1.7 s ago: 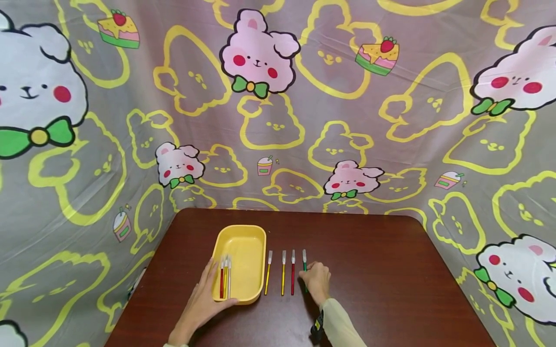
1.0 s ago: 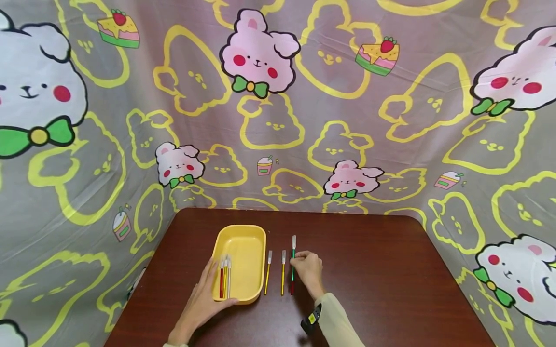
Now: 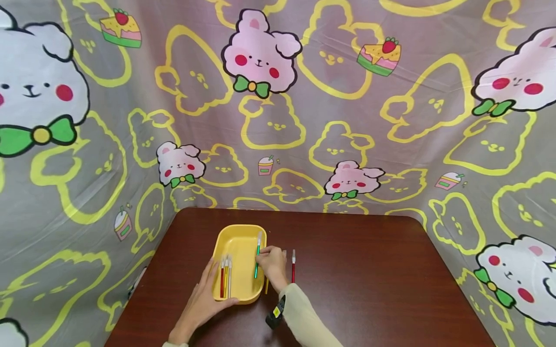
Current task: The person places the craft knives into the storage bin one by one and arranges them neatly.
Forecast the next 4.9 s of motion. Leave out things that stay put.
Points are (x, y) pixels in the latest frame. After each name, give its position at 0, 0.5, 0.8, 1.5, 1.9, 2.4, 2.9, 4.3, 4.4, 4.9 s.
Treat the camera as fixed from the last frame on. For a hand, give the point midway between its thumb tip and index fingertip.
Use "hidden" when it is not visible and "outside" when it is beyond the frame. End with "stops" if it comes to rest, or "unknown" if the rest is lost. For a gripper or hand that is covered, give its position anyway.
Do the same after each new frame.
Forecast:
green craft knife: (258, 254) (248, 259) (244, 265) (239, 273) stops
right hand: (258, 257) (248, 262) (243, 266) (240, 276) (240, 279) (240, 279) (236, 272) (266, 257) (267, 258) (275, 264)

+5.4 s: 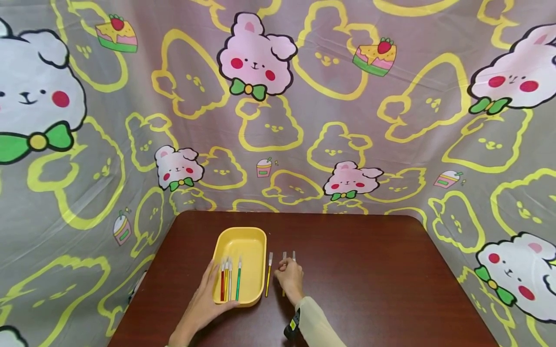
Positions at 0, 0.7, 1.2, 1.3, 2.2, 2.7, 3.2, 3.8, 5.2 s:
red craft knife: (294, 274) (294, 274) (296, 273) (297, 274) (296, 273) (296, 272) (290, 266) (279, 262) (250, 264)
right hand: (277, 270) (282, 272) (291, 272) (292, 272) (295, 271) (294, 271) (289, 265) (278, 262) (249, 263)

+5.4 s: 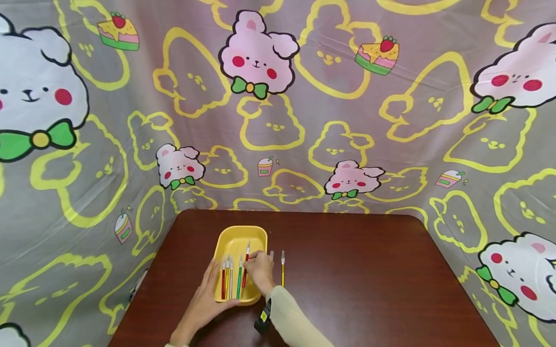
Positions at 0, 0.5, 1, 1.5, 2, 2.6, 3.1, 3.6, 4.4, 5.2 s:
red craft knife: (246, 265) (240, 271) (240, 275) (242, 277) (244, 277) (246, 276) hidden hidden (256, 278) (256, 278)
right hand: (245, 263) (238, 271) (239, 278) (241, 277) (243, 274) (245, 270) (244, 265) (250, 262) (269, 259) (278, 270)

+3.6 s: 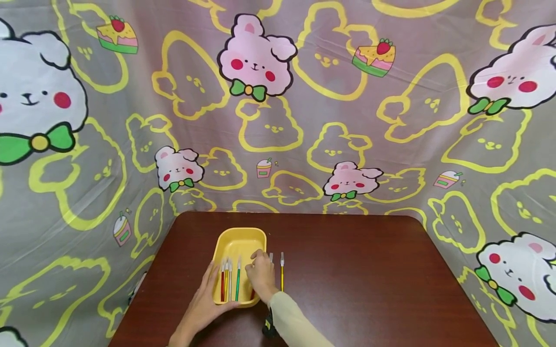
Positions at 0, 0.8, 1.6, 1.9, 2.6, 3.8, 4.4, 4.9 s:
gold craft knife: (282, 275) (282, 275) (282, 275) (284, 275) (284, 274) (281, 268) (272, 260) (258, 262)
right hand: (249, 263) (268, 261) (277, 272) (279, 273) (282, 275) (280, 271) (270, 264) (258, 262)

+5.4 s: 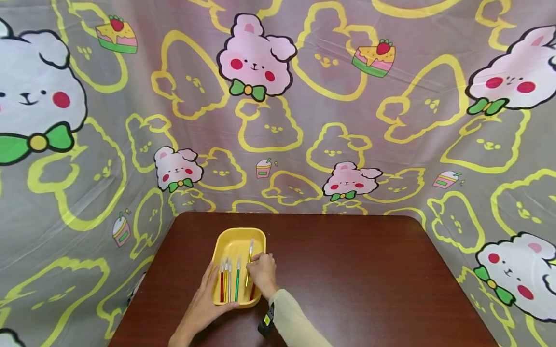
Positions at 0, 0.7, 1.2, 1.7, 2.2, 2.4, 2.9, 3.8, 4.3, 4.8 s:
gold craft knife: (248, 264) (239, 270) (236, 275) (237, 275) (241, 274) (244, 275) (241, 277) stops
right hand: (250, 265) (239, 272) (234, 276) (237, 276) (241, 273) (244, 273) (242, 275) (241, 270) (251, 261) (262, 259)

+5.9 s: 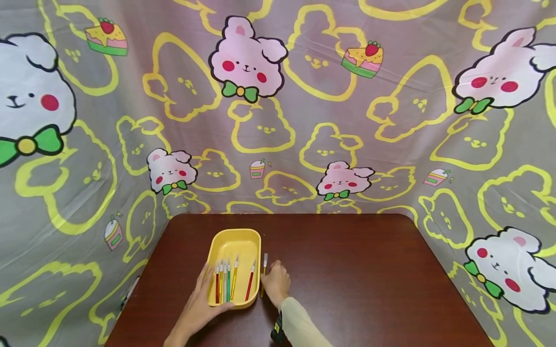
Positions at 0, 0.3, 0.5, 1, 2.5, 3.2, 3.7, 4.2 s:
gold craft knife: (264, 275) (264, 275) (263, 275) (266, 274) (263, 258) (247, 263) (240, 271) hidden
right hand: (265, 273) (264, 274) (264, 275) (266, 277) (263, 260) (247, 265) (241, 273) unknown

